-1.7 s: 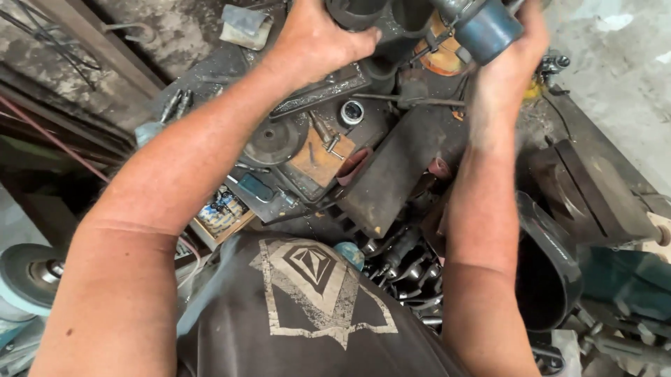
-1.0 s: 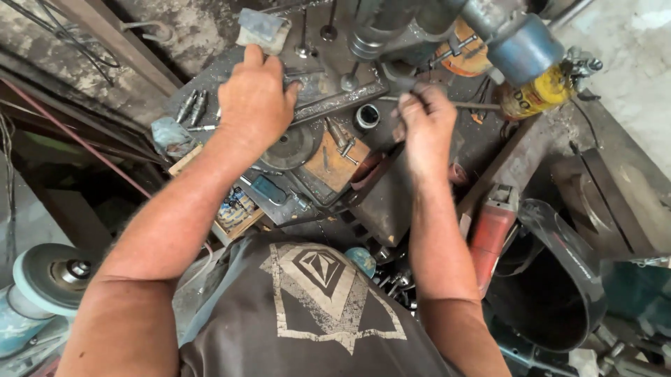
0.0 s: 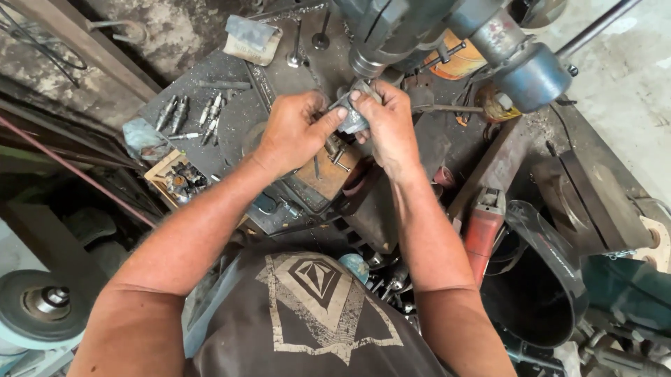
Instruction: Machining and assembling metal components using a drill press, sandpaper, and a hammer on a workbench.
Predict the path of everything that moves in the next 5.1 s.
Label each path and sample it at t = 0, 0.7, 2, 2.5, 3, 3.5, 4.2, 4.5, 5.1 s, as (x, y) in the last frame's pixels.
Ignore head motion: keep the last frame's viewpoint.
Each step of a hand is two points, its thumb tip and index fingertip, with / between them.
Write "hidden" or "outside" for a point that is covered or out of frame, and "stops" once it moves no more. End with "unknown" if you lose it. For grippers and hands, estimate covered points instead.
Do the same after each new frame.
folded gray sandpaper piece: (354, 111) (346, 125) (341, 123) (337, 120) (344, 123) (351, 123) (353, 130) (344, 134) (335, 118)
left hand: (343, 116)/(326, 125) (341, 119)/(336, 132) (338, 108)/(328, 125) (330, 109)/(317, 130) (332, 105)/(328, 131) (338, 109)/(330, 133) (339, 115)/(332, 136) (337, 121)/(331, 139) (323, 107)/(330, 107)
right hand: (352, 92)/(356, 104) (352, 109)/(351, 115) (354, 107)/(350, 117) (348, 102)/(348, 120) (348, 96)/(355, 114) (346, 96)/(358, 110) (352, 102)/(362, 116) (349, 116)/(351, 125) (354, 109)/(352, 108)

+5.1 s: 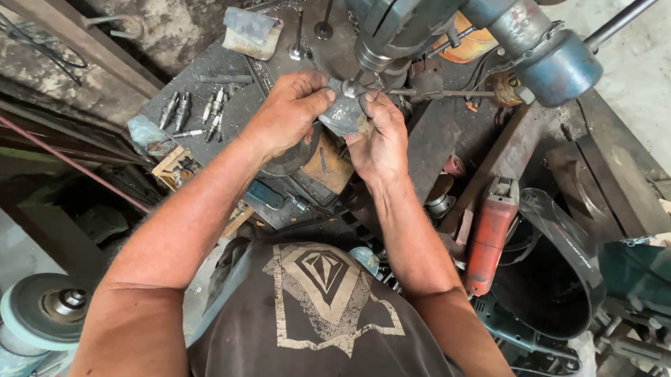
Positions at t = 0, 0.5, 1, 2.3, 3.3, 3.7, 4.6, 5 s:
folded gray sandpaper piece: (344, 111) (360, 133) (368, 118) (363, 74) (361, 70) (359, 66) stops
left hand: (331, 100)/(338, 100) (349, 121)/(344, 125) (351, 154)/(353, 145) (335, 108)/(341, 109) stops
right hand: (363, 102)/(361, 101) (357, 128)/(357, 133) (367, 119)/(368, 126) (370, 73)/(367, 82) (364, 67)/(361, 78) (360, 64)/(369, 75) (357, 63)/(359, 80) (358, 70)/(366, 80)

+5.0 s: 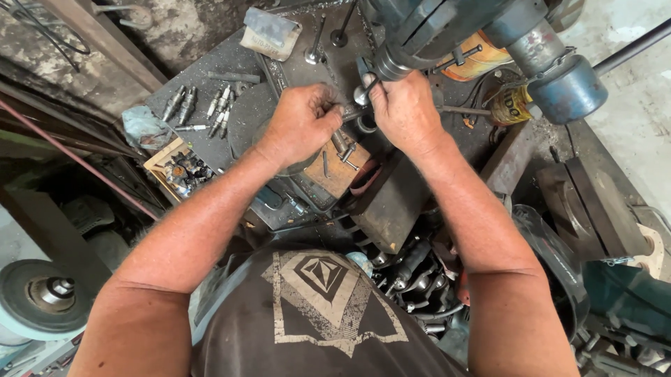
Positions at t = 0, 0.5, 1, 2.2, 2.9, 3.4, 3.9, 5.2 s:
folded gray sandpaper piece: (367, 74) (390, 101) (358, 107) (358, 108) (347, 109) (348, 111) (362, 116) (373, 113)
left hand: (342, 111)/(346, 113) (346, 114)/(347, 110) (348, 113)/(345, 112) (359, 116)/(349, 115) (334, 107)/(343, 103) (337, 109)/(345, 105) (348, 118)/(342, 121) (360, 112)/(337, 136)
right hand: (369, 78)/(376, 89) (386, 103)/(383, 97) (368, 104)/(367, 98) (378, 98)/(368, 99) (364, 98)/(358, 96) (366, 103)/(359, 98) (379, 108)/(370, 113) (376, 95)/(376, 100)

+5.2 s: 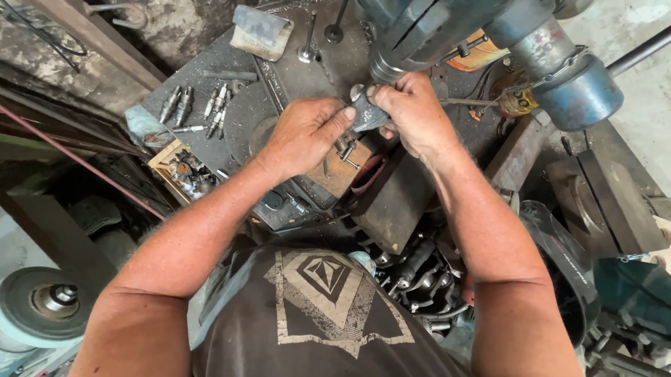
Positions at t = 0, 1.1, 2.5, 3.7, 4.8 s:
folded gray sandpaper piece: (367, 112) (365, 121) (345, 123) (350, 117) (306, 100)
left hand: (352, 112)/(329, 137) (349, 121)/(347, 139) (342, 128)/(339, 130) (345, 125)/(330, 140) (302, 101)/(296, 94)
right hand: (370, 93)/(370, 98) (372, 105)/(375, 115) (361, 117)/(355, 119) (361, 101)/(356, 121) (437, 95)/(432, 108)

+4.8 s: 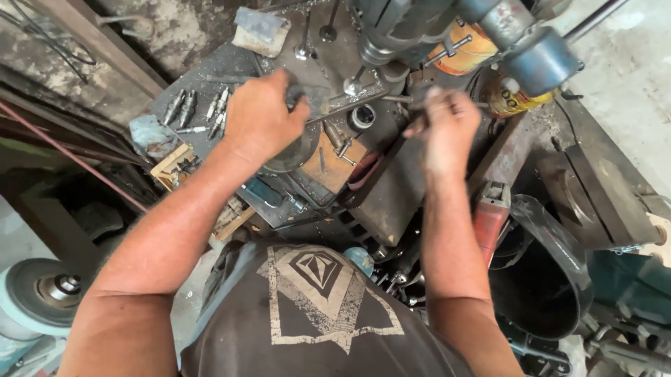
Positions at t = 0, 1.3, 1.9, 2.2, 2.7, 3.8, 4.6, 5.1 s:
round gray grinding wheel with center hole: (289, 147) (289, 147) (289, 147) (289, 147) (289, 147) (289, 147) (281, 152) (357, 150)
left hand: (304, 99)/(298, 93) (376, 69)/(365, 58) (359, 59)/(367, 56) (381, 66)/(381, 29) (392, 59)/(372, 16) (275, 129)/(265, 134) (289, 183)/(268, 144) (351, 173)/(334, 124)
right hand: (429, 91)/(425, 103) (412, 96)/(402, 90) (381, 106)/(373, 103) (380, 117)/(372, 112) (406, 130)/(399, 125) (480, 118)/(491, 107) (348, 169)/(356, 172) (370, 153)/(373, 137)

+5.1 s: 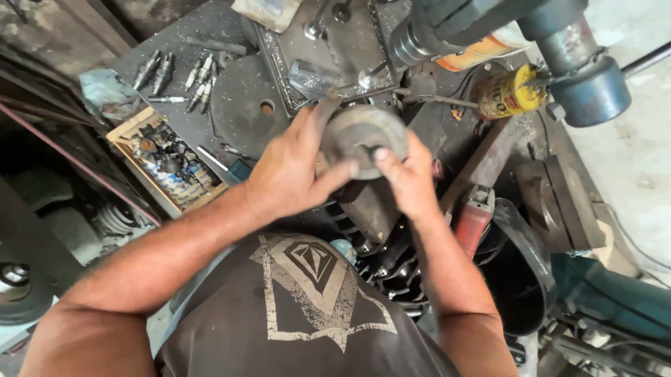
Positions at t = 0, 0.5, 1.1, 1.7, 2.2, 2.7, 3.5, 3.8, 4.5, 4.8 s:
round gray grinding wheel with center hole: (365, 143) (396, 118) (381, 121) (382, 138) (379, 122) (384, 118) (383, 126) (377, 120) stops
left hand: (358, 168)/(345, 114) (361, 111)/(360, 109) (351, 113)/(352, 113) (357, 127)/(350, 136) (358, 108)/(356, 110) (360, 103)/(358, 102) (361, 110)/(358, 114) (355, 106)/(352, 113) (356, 98)/(354, 112) (359, 100)/(349, 114)
right hand: (377, 147)/(381, 131) (401, 104)/(404, 108) (399, 108)/(398, 112) (388, 124)/(392, 128) (393, 106)/(394, 113) (399, 103)/(398, 110) (399, 111)/(397, 118) (389, 103)/(390, 110) (395, 101)/(395, 113) (387, 97)/(387, 109)

